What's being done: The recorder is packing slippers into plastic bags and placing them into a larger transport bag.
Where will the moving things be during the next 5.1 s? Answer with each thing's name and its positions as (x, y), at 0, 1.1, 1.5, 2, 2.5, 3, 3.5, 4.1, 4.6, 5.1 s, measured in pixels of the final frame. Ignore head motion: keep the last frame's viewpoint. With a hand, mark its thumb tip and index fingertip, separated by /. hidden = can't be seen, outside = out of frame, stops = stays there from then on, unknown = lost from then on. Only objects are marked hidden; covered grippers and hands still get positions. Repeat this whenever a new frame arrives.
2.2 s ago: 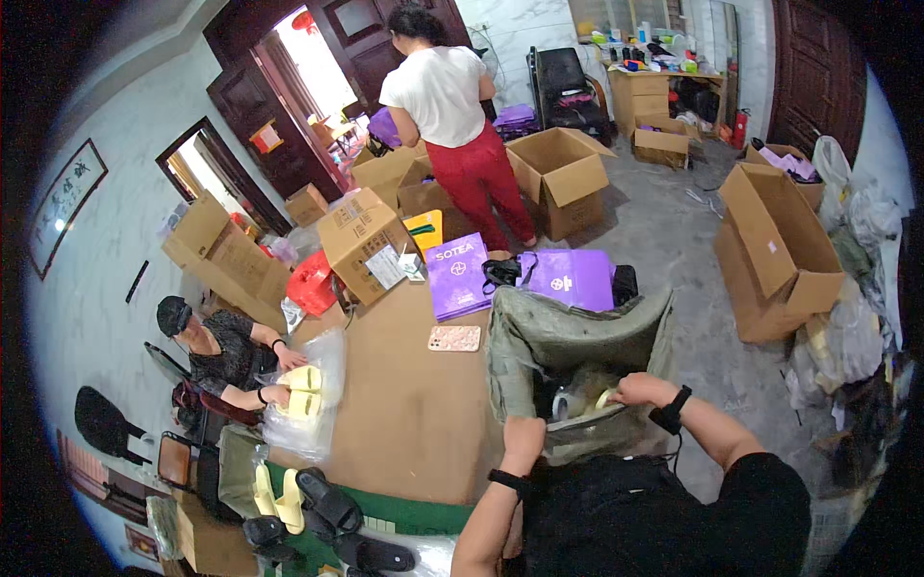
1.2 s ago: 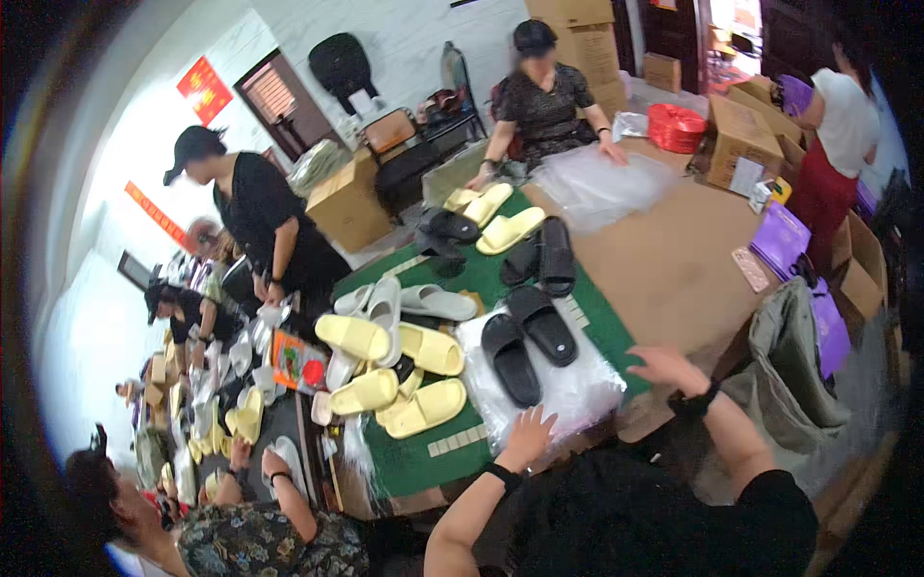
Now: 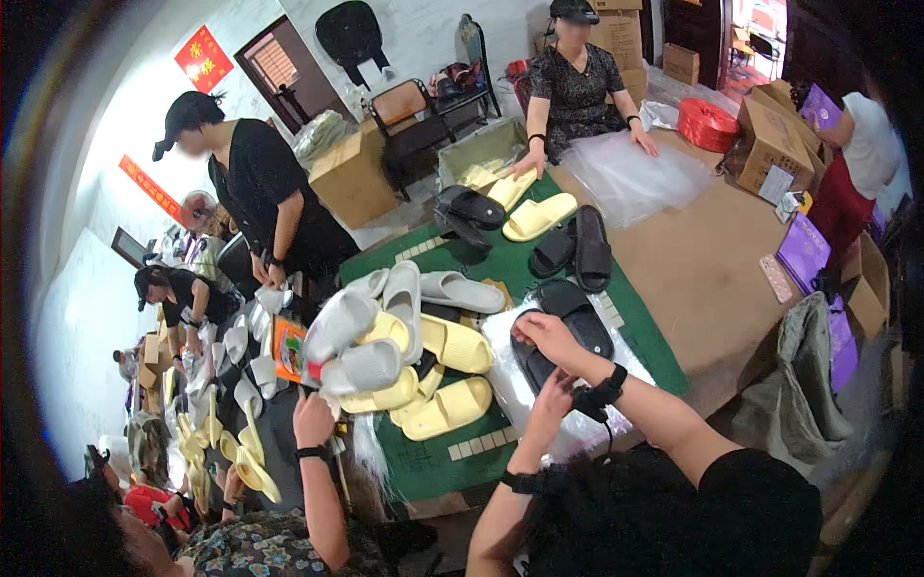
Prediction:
pair of black slippers: (560, 332) (557, 345) (555, 345) (604, 433) (616, 412) (619, 395) (615, 380) (589, 356) (615, 340) (583, 362)
clear plastic bag: (563, 375) (563, 375) (563, 375) (563, 375) (562, 353) (556, 351) (563, 340) (576, 309) (619, 355) (585, 373)
left hand: (565, 387)/(568, 370) (564, 441)/(562, 434) (558, 445)/(562, 430) (549, 420)/(555, 403) (554, 404)/(551, 390) (558, 401)/(558, 384) (585, 396)/(590, 378) (568, 390)/(530, 367) (594, 438)/(598, 427) (569, 425)/(558, 402)
right hand: (521, 322)/(515, 330) (551, 377)/(547, 363) (553, 357)/(555, 346) (646, 420)/(635, 418) (630, 413)/(618, 410) (628, 409)/(630, 401) (618, 409)/(622, 394) (591, 379)/(599, 362) (593, 357)/(604, 344) (616, 408)/(618, 379)

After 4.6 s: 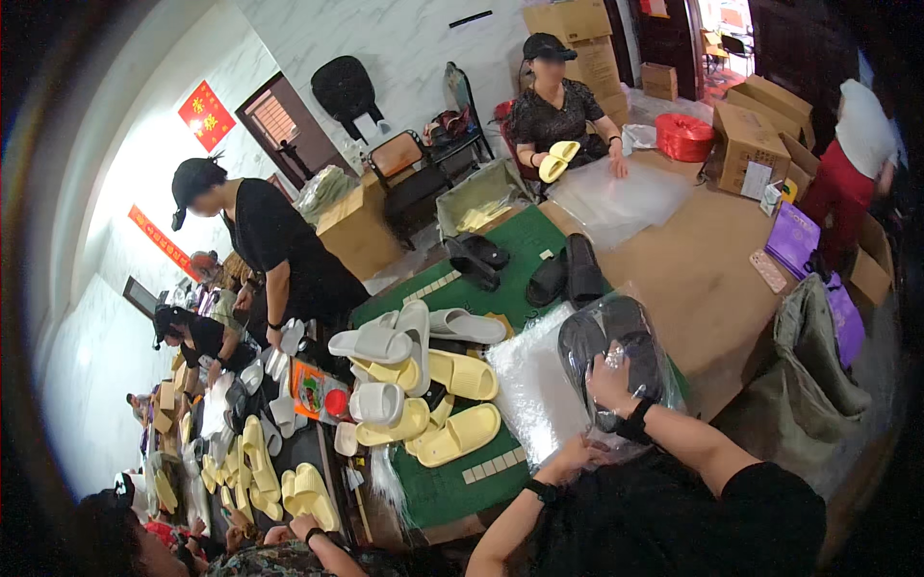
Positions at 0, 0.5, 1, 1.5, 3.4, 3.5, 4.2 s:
pair of black slippers: (611, 353) (580, 373) (590, 365) (660, 296) stops
clear plastic bag: (618, 368) (581, 386) (588, 392) (662, 315) (674, 315) stops
pair of yellow slippers: (461, 405) (461, 405) (461, 405) (461, 405) (488, 406) (497, 403) (576, 346)
left hand: (601, 449)/(606, 439) (575, 438)/(564, 420) (574, 432)/(578, 407) (507, 435)/(509, 429) (492, 407)/(495, 398) (498, 406)/(501, 399) (572, 426)/(569, 427)
right hand: (592, 372)/(601, 358) (614, 413)/(613, 386) (617, 393)/(606, 379) (688, 337)/(676, 319) (577, 446)/(569, 435) (578, 449)/(570, 438) (600, 449)/(581, 440)

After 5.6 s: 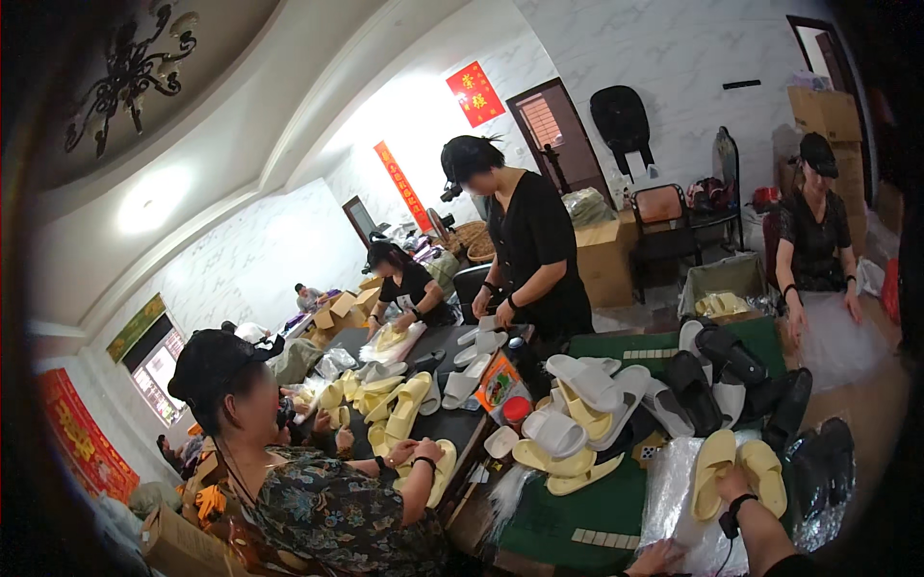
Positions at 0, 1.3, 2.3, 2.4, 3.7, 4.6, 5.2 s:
pair of yellow slippers: (738, 475) (745, 465) (740, 458) (741, 461) outside (748, 553) (768, 504)
clear plastic bag: (693, 505) (693, 505) (693, 505) (693, 505) (693, 505) (723, 497) (771, 513)
left hand: (671, 562)/(685, 553) (673, 560)/(677, 545) (652, 524)/(660, 500) (650, 517)/(659, 492) (666, 549)/(679, 538) (712, 549)/(728, 529) outside/(757, 568)
right hand: (715, 481)/(725, 469) (739, 477)/(744, 466) (735, 465)/(743, 455) (736, 467)/(744, 456) outside/(716, 572) (725, 572)/(737, 559) (755, 510)/(765, 504)

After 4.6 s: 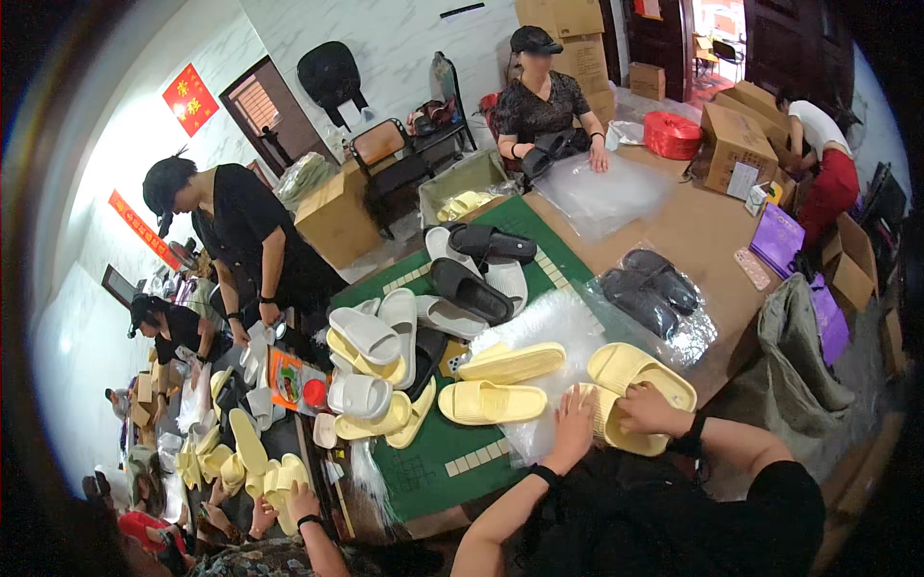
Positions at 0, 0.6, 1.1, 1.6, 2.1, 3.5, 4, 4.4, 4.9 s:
pair of yellow slippers: (631, 398) (617, 349) (649, 290) (661, 302) stops
clear plastic bag: (556, 368) (622, 356) (655, 303) (670, 316) stops
pair of yellow slippers: (502, 384) (502, 384) (502, 386) (502, 388) (544, 365) (627, 434) (618, 412) (596, 383) (558, 371)
clear plastic bag: hidden (562, 385) (562, 385) (562, 385) (562, 385) (562, 385) (546, 359) (555, 359) (560, 362)
left hand: (591, 412)/(591, 389) (637, 428)/(654, 405) (549, 397)/(532, 390) (500, 413)/(484, 420) (514, 403)/(507, 400) (565, 424)/(560, 400) (553, 409)/(548, 388) (593, 404)/(596, 384) (554, 385)/(555, 371)
right hand: (624, 423)/(625, 407) (607, 360)/(614, 351) (662, 313)/(658, 299) (564, 373)/(567, 353) (584, 378)/(582, 371) (638, 429)/(619, 429) (627, 420)/(616, 411) (603, 406)/(602, 395) (572, 422)/(551, 404)

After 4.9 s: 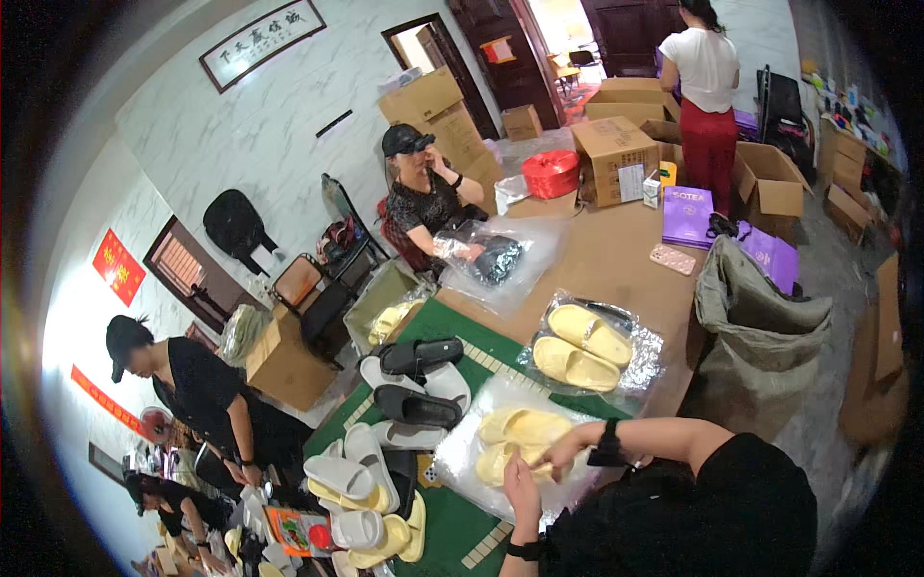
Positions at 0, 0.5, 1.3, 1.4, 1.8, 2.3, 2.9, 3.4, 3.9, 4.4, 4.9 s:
pair of yellow slippers: (523, 446) (514, 411) (533, 346) (533, 346) (533, 346) (533, 346) (553, 336) stops
clear plastic bag: (513, 444) (517, 416) (539, 357) (539, 357) (539, 357) (539, 357) (566, 342) stops
pair of light grey slippers: (348, 503) (348, 503) (348, 503) (348, 503) (348, 503) (348, 503) (348, 503) (348, 503) (352, 497) (338, 492) (347, 485)
left hand: (520, 462)/(518, 449) (517, 546)/(501, 522) unknown
right hand: (557, 483)/(533, 473) (514, 387)/(513, 388) (558, 431)/(547, 414) (562, 455)/(546, 443) (572, 471)/(557, 461) (539, 416)/(516, 407) (582, 368)/(570, 358) (580, 497)/(551, 496) (578, 503)/(558, 496) (586, 507)/(559, 501) (581, 506)/(552, 509)

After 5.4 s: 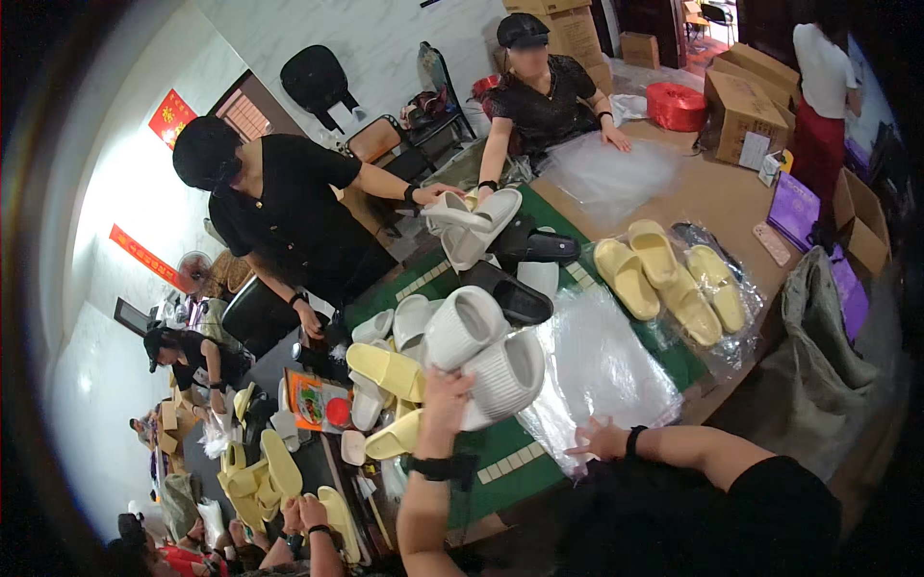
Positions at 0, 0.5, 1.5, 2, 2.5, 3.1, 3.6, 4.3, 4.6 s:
pair of light grey slippers: (482, 355) (589, 357) (596, 352) (657, 459) (653, 462) (654, 463) (648, 452) (668, 408) (663, 411)
clear plastic bag: (599, 372) (599, 372) (599, 372) (599, 372) (599, 372) (599, 372) (579, 383) stops
left hand: (471, 379)/(454, 355) (580, 383)/(574, 369) (600, 457)/(596, 434) (589, 440)/(587, 418) (594, 443)/(594, 424) (587, 432)/(586, 425) (577, 418)/(578, 414) (572, 417)/(581, 412) (592, 419)/(593, 412)
right hand: (596, 458)/(563, 453) (601, 466)/(588, 462) (605, 371)/(605, 348) (671, 445)/(656, 443) (666, 456)/(648, 450) (668, 457)/(648, 448) (663, 449)/(645, 434) (664, 426)/(667, 411) (652, 434)/(656, 419)

